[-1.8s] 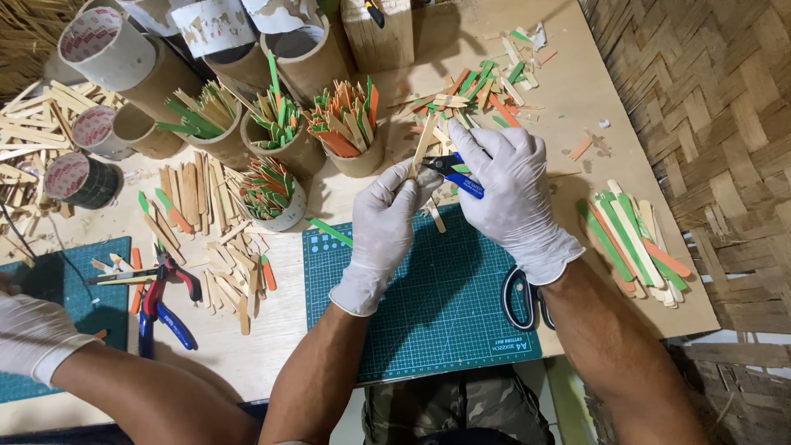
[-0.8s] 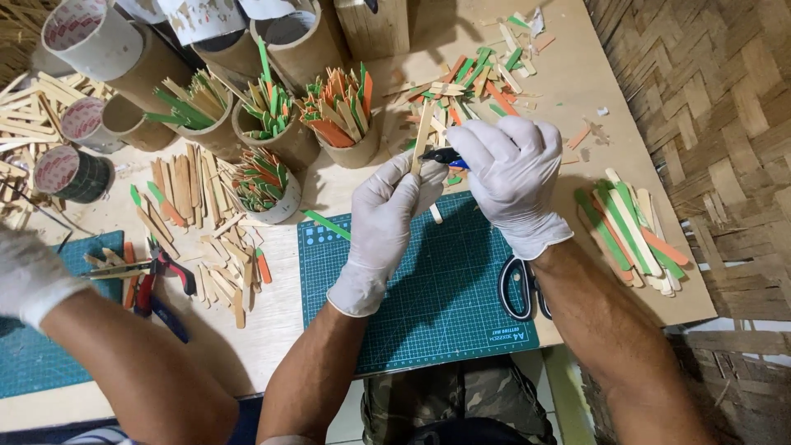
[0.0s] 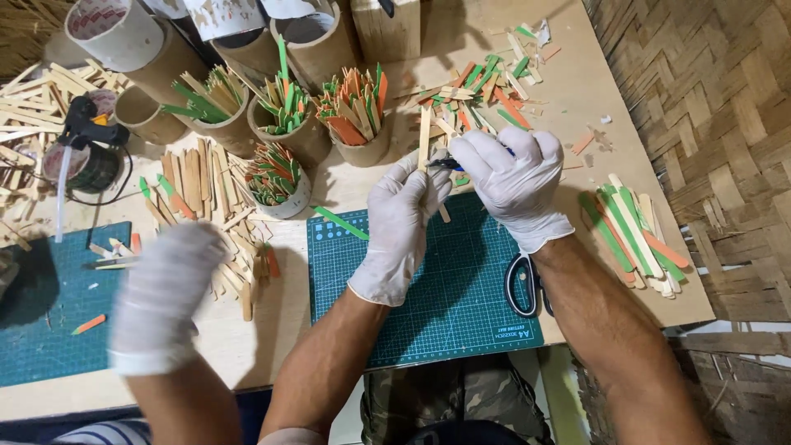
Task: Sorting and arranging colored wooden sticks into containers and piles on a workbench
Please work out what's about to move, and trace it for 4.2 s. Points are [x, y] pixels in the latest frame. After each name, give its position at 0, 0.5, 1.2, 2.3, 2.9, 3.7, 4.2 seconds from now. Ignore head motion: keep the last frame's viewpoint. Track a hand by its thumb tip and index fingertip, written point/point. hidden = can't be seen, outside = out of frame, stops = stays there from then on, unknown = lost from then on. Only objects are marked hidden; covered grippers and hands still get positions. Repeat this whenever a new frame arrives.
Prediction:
blue-handled cutters: [450, 163] [467, 155] [463, 158] [459, 165] [482, 166] [420, 263] [420, 263]
plain wooden craft stick: [424, 141] [436, 133] [434, 132] [432, 135] [391, 129] [321, 112] [325, 121]
left hand: [424, 172]/[428, 152] [432, 172]/[434, 144] [429, 174]/[431, 143] [436, 177]/[430, 141] [392, 152]/[399, 133] [328, 133]/[338, 127] [332, 132]/[337, 137]
right hand: [474, 141]/[447, 133] [489, 147]/[457, 118] [471, 163]/[451, 108] [474, 154]/[447, 126] [478, 173]/[459, 153] [445, 197]/[448, 208] [460, 146]/[460, 136]

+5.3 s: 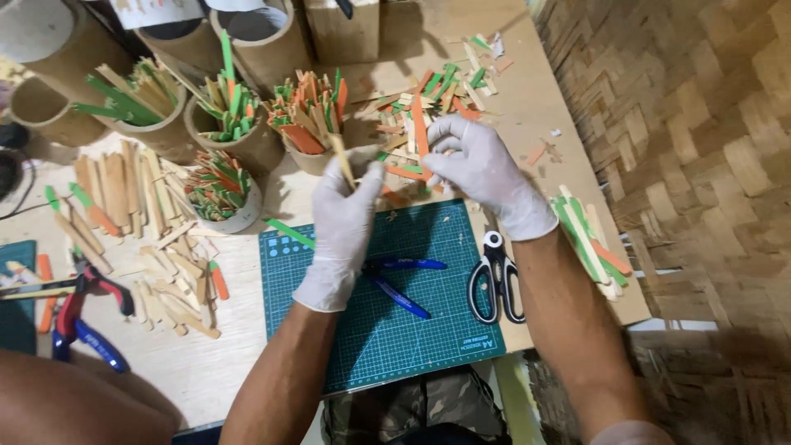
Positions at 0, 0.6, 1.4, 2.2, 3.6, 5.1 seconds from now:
plain wooden craft stick: [344, 163] [370, 171] [370, 174] [394, 125] hidden hidden
orange angle-cut craft stick: [420, 131] [395, 168] [404, 169] hidden [351, 148] [350, 163]
left hand: [382, 168]/[376, 150] [398, 172]/[395, 190] [399, 177]/[394, 181] [407, 189]/[403, 167] [350, 169]/[353, 153] [373, 172]/[366, 164]
right hand: [431, 163]/[424, 141] [401, 175]/[399, 167] [416, 157]/[421, 143] [430, 98]/[447, 78] [423, 143]/[437, 105] [463, 95]/[461, 84]

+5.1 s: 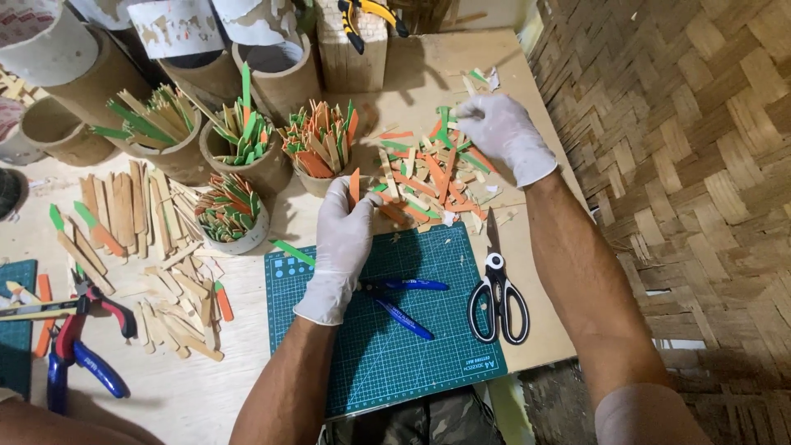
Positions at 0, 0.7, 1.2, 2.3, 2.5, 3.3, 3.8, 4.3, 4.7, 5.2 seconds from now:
orange angle-cut craft stick: [355, 189] [362, 189] [382, 202] [392, 272] stops
bunch of short green stick pieces: hidden hidden hidden [399, 185] [382, 189] [368, 182] [364, 179] [356, 180] [358, 181] [384, 189]
left hand: [376, 198]/[370, 191] [382, 199]/[382, 194] [380, 222]/[384, 205] [400, 192]/[389, 175] [380, 192]/[388, 187] [377, 195]/[377, 178] [373, 192]/[375, 178] [366, 190]/[371, 181] [367, 194]/[372, 179] [386, 205]/[390, 189]
right hand: [459, 128]/[457, 118] [449, 145]/[442, 137] [450, 158]/[448, 148] [410, 188]/[406, 183] [407, 202]/[400, 198] [440, 131]/[436, 127] [441, 169]/[437, 167] [439, 195]/[440, 180] [461, 157]/[458, 141] [400, 199]/[401, 189]

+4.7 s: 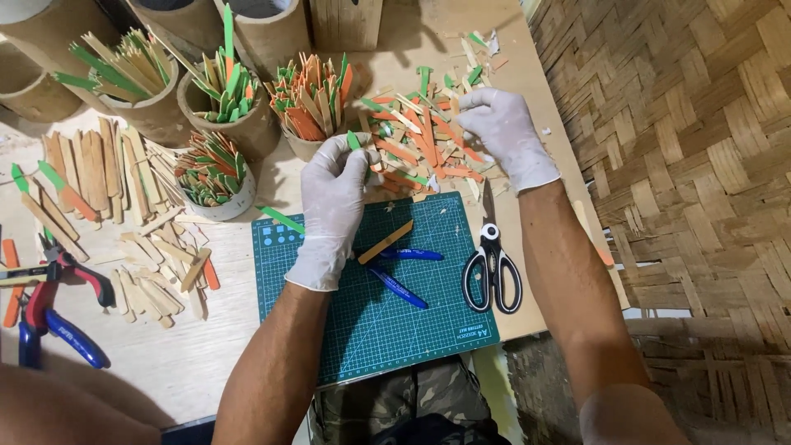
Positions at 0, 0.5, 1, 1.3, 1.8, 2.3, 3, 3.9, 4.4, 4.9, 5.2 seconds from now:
bunch of short green stick pieces: [353, 141] [381, 151] [348, 145] [313, 129] [324, 143] [370, 153] [352, 155] [364, 172] [373, 176] [375, 171] [381, 160]
left hand: [364, 156]/[369, 139] [383, 169]/[387, 151] [358, 152]/[364, 137] [323, 142]/[317, 113] [336, 156]/[334, 127] [372, 163]/[382, 154] [364, 168]/[371, 153] [396, 167]/[394, 166] [402, 176]/[404, 171] [408, 175]/[400, 161] [393, 169]/[398, 158]
right hand: [461, 120]/[459, 104] [398, 162]/[399, 151] [433, 142]/[423, 135] [411, 183]/[414, 167] [432, 153]/[433, 151] [448, 148]/[438, 148] [428, 162]/[429, 163] [405, 170]/[401, 167] [407, 168]/[399, 172] [458, 130]/[460, 129] [464, 119]/[465, 116]

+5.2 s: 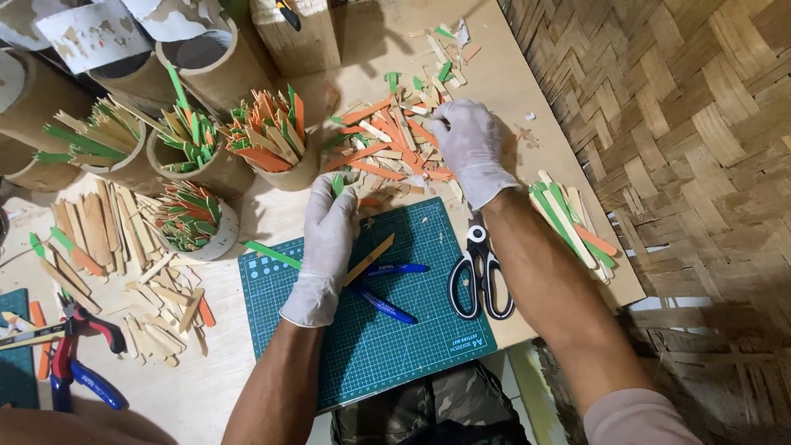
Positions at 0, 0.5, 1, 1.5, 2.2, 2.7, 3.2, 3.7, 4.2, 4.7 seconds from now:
bunch of short green stick pieces: [337, 185] [337, 184] [330, 178] [340, 179] [338, 176] [354, 182] [347, 182] [341, 194] [362, 216] [339, 185]
left hand: [351, 192]/[355, 180] [340, 193]/[354, 179] [342, 182]/[337, 161] [343, 187]/[351, 185] [346, 184]/[355, 169] [355, 187]/[367, 183] [354, 191]/[360, 181] [324, 172]/[351, 175] [339, 174]/[378, 198] [366, 194]/[360, 167]
right hand: [432, 122]/[433, 119] [430, 116]/[438, 115] [346, 196]/[344, 188] [453, 54]/[442, 55] [445, 77]/[426, 64] [356, 152]/[350, 144] [425, 101]/[425, 93] [394, 118]/[388, 115] [380, 206]/[388, 203] [386, 143]/[380, 128]

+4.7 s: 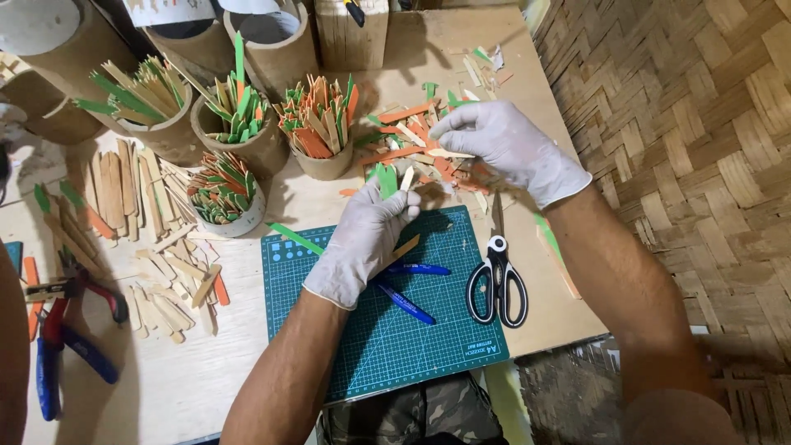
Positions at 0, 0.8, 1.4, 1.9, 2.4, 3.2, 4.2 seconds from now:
bunch of short green stick pieces: [387, 180] [374, 177] [369, 177] [373, 179] [385, 188] [385, 185] [381, 196]
short plain wooden stick piece: [450, 153] [406, 187] [404, 179] [407, 185] [420, 196] [413, 185] [414, 204]
left hand: [412, 192]/[409, 166] [392, 168]/[403, 165] [385, 174]/[393, 168] [391, 175]/[398, 170] [410, 183]/[407, 198] [393, 167]/[403, 187] [408, 185]/[407, 192]
right hand: [443, 147]/[437, 132] [442, 154]/[436, 146] [474, 100]/[471, 93] [479, 112]/[467, 97] [460, 188]/[444, 187] [425, 202]/[421, 183] [418, 193]/[407, 199]

